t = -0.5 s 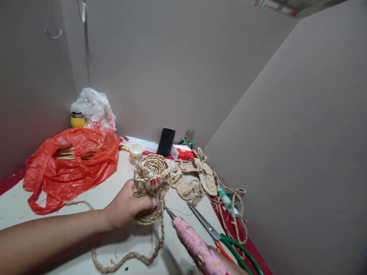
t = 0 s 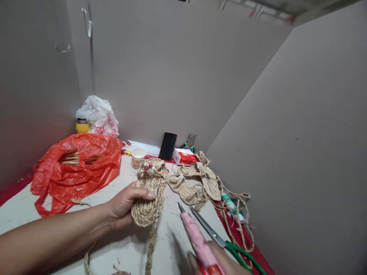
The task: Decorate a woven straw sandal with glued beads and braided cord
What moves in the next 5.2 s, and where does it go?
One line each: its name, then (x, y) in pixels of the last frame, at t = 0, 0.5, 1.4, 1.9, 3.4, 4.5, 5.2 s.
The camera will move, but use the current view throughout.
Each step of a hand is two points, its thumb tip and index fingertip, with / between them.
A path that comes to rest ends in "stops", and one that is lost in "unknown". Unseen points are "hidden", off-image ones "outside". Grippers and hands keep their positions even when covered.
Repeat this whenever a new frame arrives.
woven straw sandal with red beads: (150, 191) (157, 202) (164, 215) (164, 216) (161, 215) (147, 185) (158, 186)
braided straw cord: (149, 256) (156, 265) (168, 269) (167, 272) outside (136, 251) (162, 264)
left hand: (155, 199)/(158, 194) (165, 217)/(168, 204) (177, 237)/(179, 239) (179, 239)/(177, 243) (176, 234)/(174, 235) (150, 183)/(149, 186) (168, 247)/(184, 222)

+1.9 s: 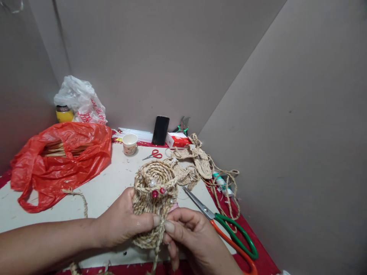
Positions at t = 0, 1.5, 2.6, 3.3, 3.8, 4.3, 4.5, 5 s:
woven straw sandal with red beads: (154, 201) (152, 200) (134, 173) (143, 172) (123, 175) (114, 162) (118, 162) (123, 163)
braided straw cord: (157, 254) (155, 258) (127, 237) (150, 250) (151, 257) (148, 239) (153, 241) (145, 242)
left hand: (168, 222)/(166, 225) (166, 218)/(164, 218) (136, 170)/(137, 173) (151, 238)/(171, 207) (153, 231)/(149, 215) (140, 204)/(149, 184) (139, 207)/(153, 174) (137, 214)/(152, 183)
right hand: (164, 222)/(166, 231) (165, 217)/(165, 224) (154, 224)/(155, 194) (171, 201)/(163, 196) (156, 202)/(154, 208) (168, 204)/(164, 185) (191, 207)/(186, 193) (164, 226)/(152, 216)

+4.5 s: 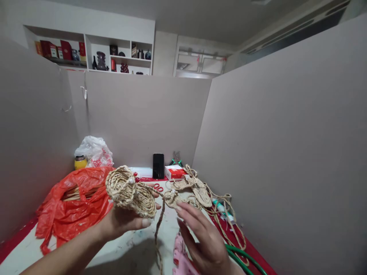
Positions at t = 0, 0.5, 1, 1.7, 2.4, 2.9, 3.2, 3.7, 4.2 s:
woven straw sandal with red beads: (131, 192) (134, 193) (141, 195) (147, 194) (145, 194) (145, 197) (146, 206) (148, 204) (149, 201)
braided straw cord: (158, 248) (153, 257) (154, 255) (121, 253) (116, 239) (99, 203) (98, 205) (99, 210) (97, 214)
left hand: (147, 223)/(153, 199) (145, 227)/(153, 206) (153, 230)/(159, 195) (158, 226)/(160, 209) (158, 221)/(162, 203) (136, 198)/(158, 200) (135, 200)/(163, 212) (138, 208)/(160, 208) (144, 203)/(161, 209)
right hand: (185, 225)/(175, 210) (166, 241)/(157, 236) (169, 234)/(161, 231) (163, 222)/(163, 233) (162, 222)/(164, 233) (188, 210)/(186, 215) (181, 217)/(180, 219) (164, 234)/(159, 238) (165, 228)/(159, 230)

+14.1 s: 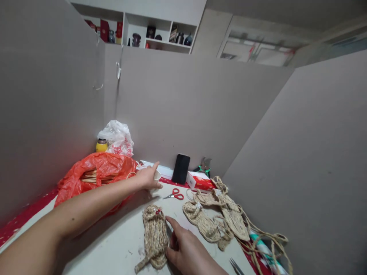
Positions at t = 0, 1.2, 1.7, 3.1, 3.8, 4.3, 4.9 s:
woven straw sandal with red beads: (155, 236) (155, 236) (155, 236) (176, 235) (177, 243) (176, 249) (172, 238)
white paper cup: (155, 177) (139, 155) stops
left hand: (162, 187)/(159, 163) (143, 155)/(141, 151) (149, 207)/(142, 208) outside (200, 265)/(199, 260) (203, 270)/outside (199, 270)/outside
right hand: (172, 249)/(163, 219) (182, 245)/(174, 218) (176, 251)/(173, 239) outside/(207, 265) (221, 266)/(213, 264) (210, 261)/(200, 274) (195, 262)/(196, 271)

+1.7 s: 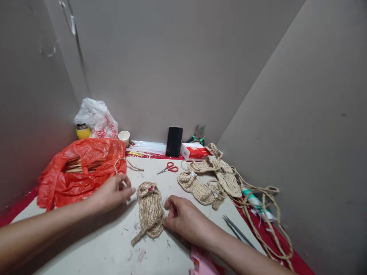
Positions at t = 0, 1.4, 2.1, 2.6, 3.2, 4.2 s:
woven straw sandal with red beads: (151, 209) (164, 212) (167, 218) (168, 223) (164, 213) (169, 216)
left hand: (138, 189)/(132, 190) (205, 266)/(197, 264) (187, 241)/(188, 234) (191, 243)/(195, 249) (189, 241)/(187, 246) (193, 246)/(193, 249)
right hand: (169, 223)/(166, 212) (211, 252)/(196, 238) (209, 239)/(202, 234) (198, 234)/(190, 243) (185, 235)/(187, 239) (183, 245)/(190, 267)

